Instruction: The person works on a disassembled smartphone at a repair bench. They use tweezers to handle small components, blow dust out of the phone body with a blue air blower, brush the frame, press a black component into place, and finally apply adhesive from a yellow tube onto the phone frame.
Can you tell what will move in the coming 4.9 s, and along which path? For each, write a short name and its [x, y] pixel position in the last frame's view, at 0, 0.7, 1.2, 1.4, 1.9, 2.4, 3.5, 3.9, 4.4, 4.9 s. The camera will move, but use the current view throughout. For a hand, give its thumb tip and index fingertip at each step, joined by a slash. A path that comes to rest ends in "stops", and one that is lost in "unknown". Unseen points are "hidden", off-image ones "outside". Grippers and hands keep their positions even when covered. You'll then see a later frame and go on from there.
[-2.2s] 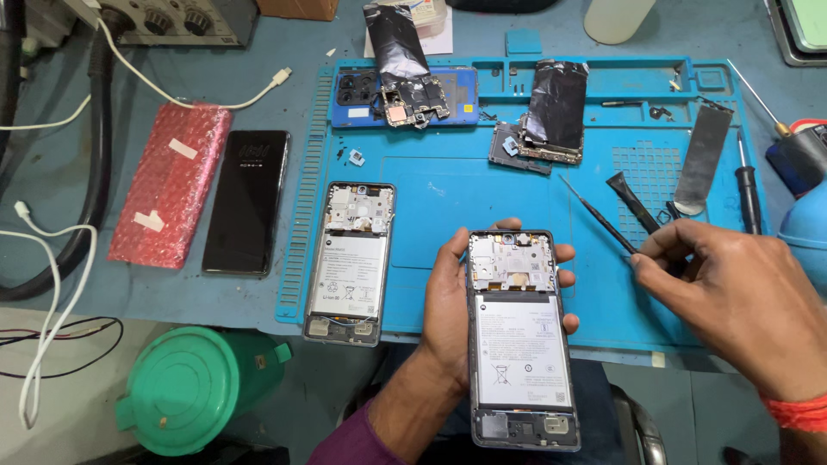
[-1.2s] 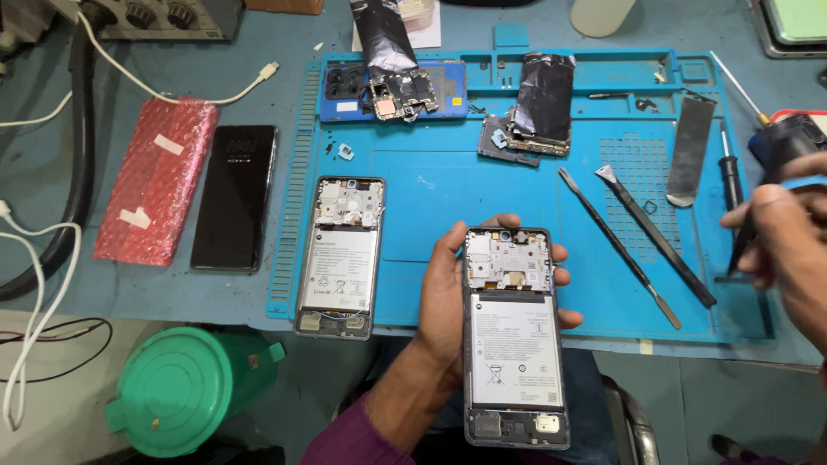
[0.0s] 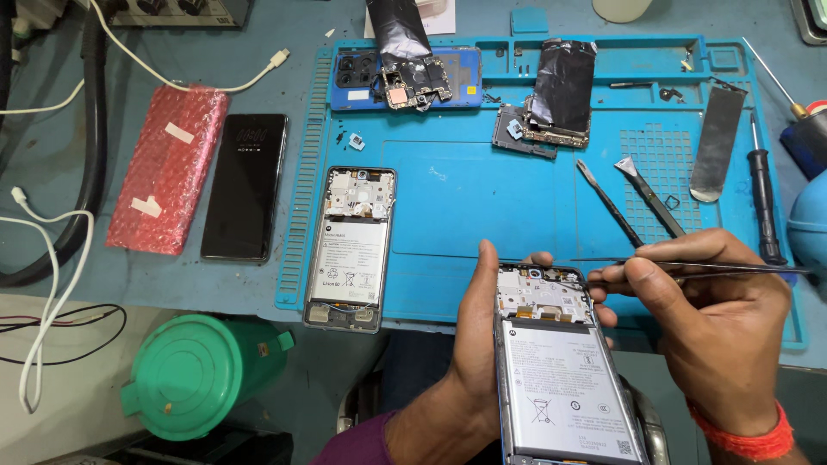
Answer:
opened smartphone with blue frame: [561, 372] [569, 380] [579, 393] [580, 400] [589, 400] [599, 386] [573, 371] [589, 360] [601, 358] [584, 330]
black tweezers: [704, 267] [670, 282] [698, 315] [707, 325] [704, 334] [696, 326] [759, 320] [753, 348] [745, 384] [583, 222]
left hand: [483, 252]/[554, 263] [518, 262]/[576, 257] [548, 277]/[595, 273] [566, 290]/[602, 279] [567, 285]/[607, 270] [562, 287]/[597, 268] [505, 246]/[580, 248] [502, 237]/[568, 241] [575, 346]/[596, 325] [559, 307]/[567, 295]
right hand: [640, 263]/[647, 260] [621, 280]/[631, 270] [648, 298]/[670, 288] [658, 305]/[679, 293] [659, 306]/[692, 303] [655, 311]/[680, 307] [740, 307]/[714, 323] [658, 407]/[650, 363] [627, 351]/[644, 328] [590, 248]/[601, 222]

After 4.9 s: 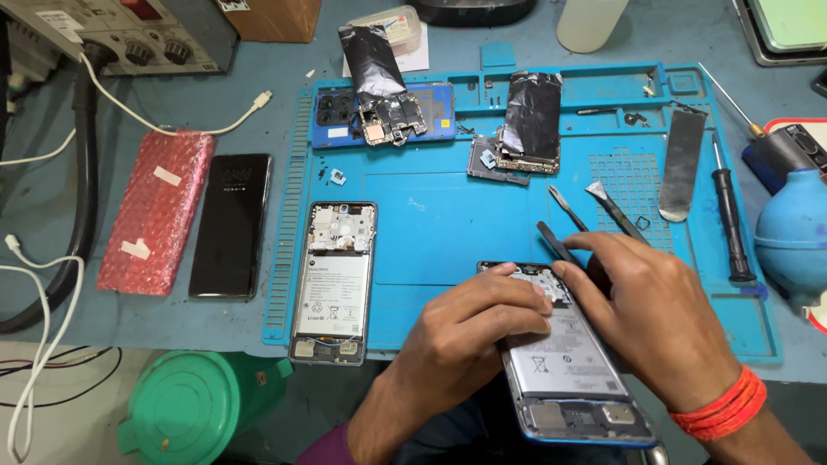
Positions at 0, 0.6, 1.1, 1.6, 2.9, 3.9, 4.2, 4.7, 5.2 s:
opened smartphone with blue frame: [562, 355] [531, 340] [538, 338] [541, 357] [559, 361] [554, 363] [554, 364] [556, 365] [561, 363]
double-ended metal spudger: [572, 216] [623, 239] [614, 219] [633, 242] stops
black tweezers: [558, 245] [605, 259] [605, 259] [592, 254] [644, 225] [666, 262] [659, 259] [649, 306] [658, 331]
left hand: [535, 335]/[539, 323] [512, 327]/[517, 304] [523, 335]/[524, 312] [525, 344]/[525, 327] [527, 352]/[545, 294] [536, 340]/[524, 277] [537, 340]/[530, 275] [534, 341]/[540, 284] [536, 341]/[547, 275]
right hand: [565, 272]/[575, 246] [652, 241]/[670, 226] [643, 255]/[657, 243] [598, 281]/[615, 257] [666, 250]/[674, 222] [609, 270]/[604, 265] [603, 267]/[598, 264] [591, 291]/[591, 278] [591, 309]/[595, 289]

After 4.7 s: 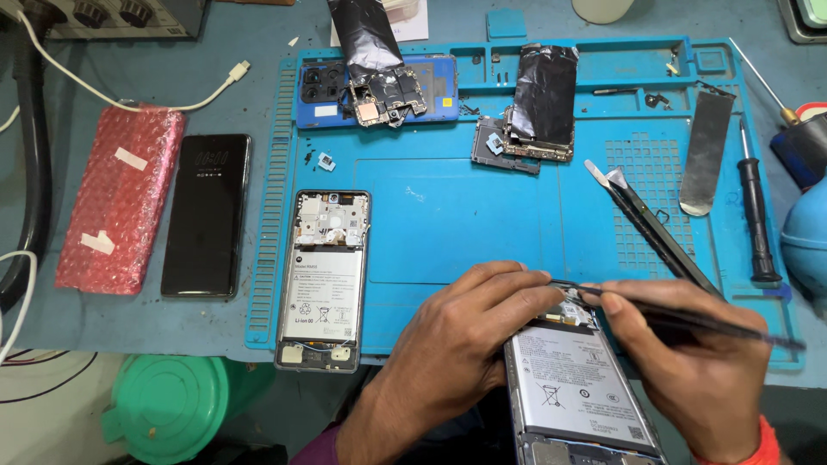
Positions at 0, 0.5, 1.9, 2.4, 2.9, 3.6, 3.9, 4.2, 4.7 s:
black tweezers: [675, 314] [683, 341] [673, 353] [669, 353] [671, 355] stops
left hand: [547, 351]/[557, 290] [550, 352]/[564, 280] [541, 344]/[558, 285] stops
right hand: [609, 296]/[609, 281] [608, 314]/[612, 292] [609, 317]/[602, 294] stops

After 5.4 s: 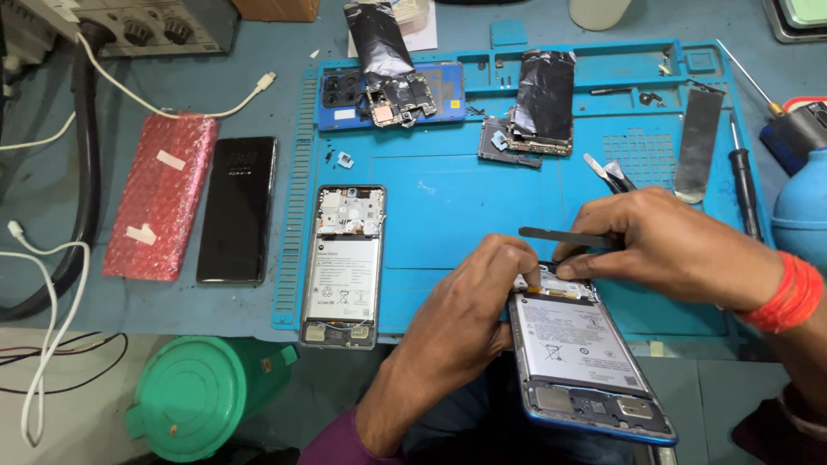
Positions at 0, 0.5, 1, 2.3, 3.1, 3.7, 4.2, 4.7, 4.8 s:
opened smartphone with blue frame: [578, 346] [582, 343] [582, 345] [566, 302] stops
black tweezers: [575, 238] [572, 247] [573, 235] [637, 173] [627, 206] [647, 264] [650, 289] stops
small black phone component: [552, 267] [556, 266] [562, 265] [593, 217] [576, 257] [545, 239] [537, 237] [527, 241] [527, 241]
left hand: [541, 321]/[527, 274] [539, 316]/[528, 278] [549, 324]/[535, 280] [503, 309]/[543, 277] [566, 268]/[575, 242] [538, 251]/[544, 224] [526, 247]/[537, 223] [517, 247]/[527, 227] [517, 248]/[527, 228]
right hand: [568, 276]/[562, 262] [565, 277]/[570, 260] [577, 261]/[573, 259] [612, 206]/[599, 221] [602, 246]/[584, 266] [643, 289]/[654, 251] [795, 217]/[811, 193] [615, 239]/[626, 212] [606, 246]/[614, 217]

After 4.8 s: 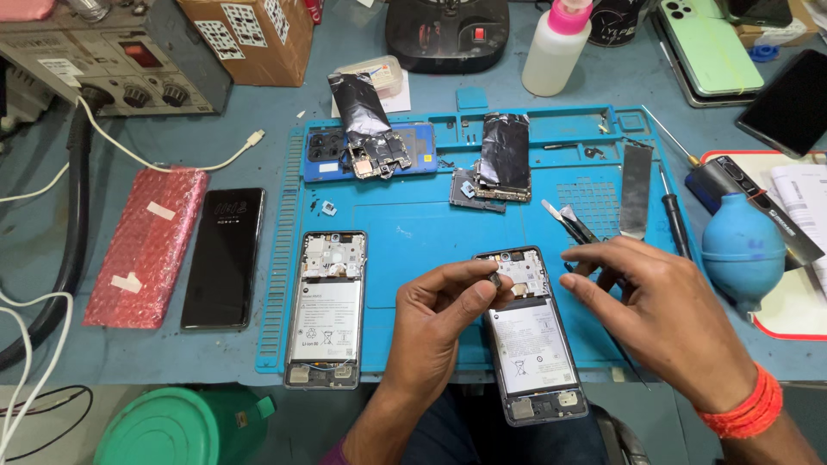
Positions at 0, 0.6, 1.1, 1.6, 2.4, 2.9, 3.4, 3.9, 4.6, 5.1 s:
small black phone component: [495, 279] [491, 283] [486, 283] [486, 283] [476, 284] [474, 285] [465, 290] [454, 287] [441, 283] [497, 281]
small black brush: hidden hidden hidden hidden hidden hidden hidden outside outside [590, 275]
left hand: [486, 286]/[495, 267] [483, 289]/[489, 271] [479, 291]/[485, 273] [477, 287]/[486, 272] [467, 288]/[475, 272] [464, 289]/[472, 273] [455, 295]/[459, 280] [436, 265]/[441, 253] [442, 269]/[450, 257] [484, 286]/[494, 271]
right hand: [564, 281]/[570, 255] [569, 317]/[570, 302] [580, 307]/[595, 304] [645, 227]/[651, 219] [578, 289]/[574, 273] [740, 270]/[752, 249] outside outside outside [593, 289]/[576, 259]

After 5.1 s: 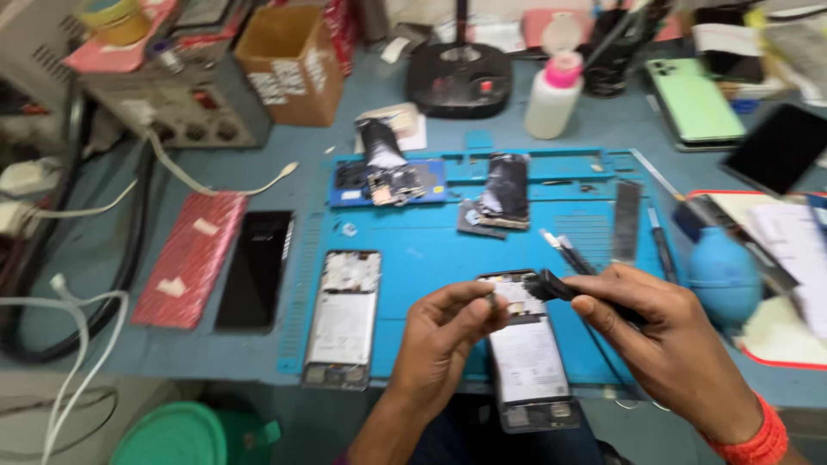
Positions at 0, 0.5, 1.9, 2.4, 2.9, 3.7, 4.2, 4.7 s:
small black phone component: [492, 298] [508, 294] [514, 305] [511, 306] [501, 304] [509, 307] [498, 298] [509, 308]
small black brush: [575, 293] [554, 311] [556, 315] [553, 316] [549, 327] [551, 319] stops
left hand: [480, 302]/[491, 290] [498, 303]/[501, 286] [503, 314]/[505, 298] [500, 316]/[500, 296] [498, 314]/[499, 295] [499, 312]/[501, 294] [491, 308]/[493, 284] [499, 317]/[503, 298]
right hand: [578, 306]/[563, 279] [543, 315]/[544, 294] [544, 322]/[543, 302] [544, 323]/[542, 305] stops

